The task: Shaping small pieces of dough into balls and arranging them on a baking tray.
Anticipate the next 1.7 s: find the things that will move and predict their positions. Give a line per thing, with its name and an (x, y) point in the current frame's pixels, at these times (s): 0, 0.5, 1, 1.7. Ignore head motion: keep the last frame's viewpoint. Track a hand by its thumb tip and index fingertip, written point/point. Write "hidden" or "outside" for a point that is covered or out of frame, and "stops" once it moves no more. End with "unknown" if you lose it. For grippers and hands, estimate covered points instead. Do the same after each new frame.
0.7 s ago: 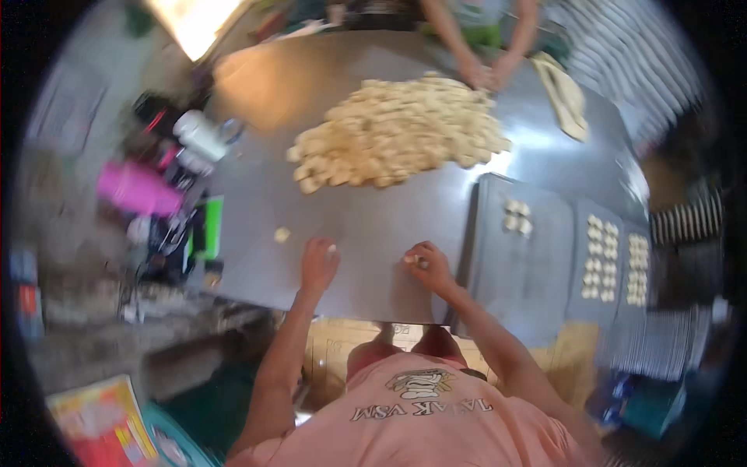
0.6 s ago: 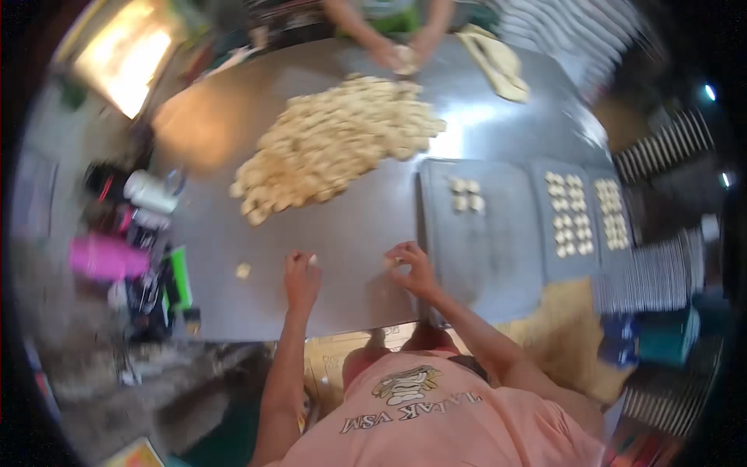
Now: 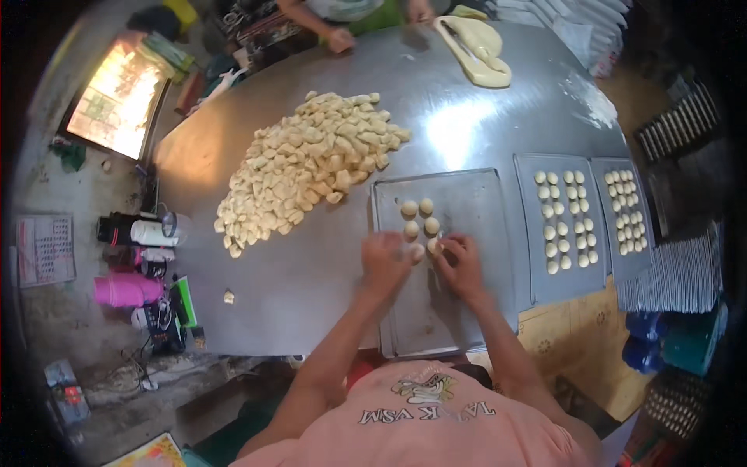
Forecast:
small dough ball: (417, 251) (426, 248) (435, 244) (435, 244)
small dough ball: (434, 246) (443, 243) (451, 240) (451, 240)
left hand: (406, 237)/(403, 230) (343, 242)/(339, 237) (278, 318)/(272, 310) (275, 279)/(278, 278)
right hand: (440, 252)/(442, 239) (392, 222)/(392, 213) (354, 261)/(355, 253) (327, 260)/(329, 256)

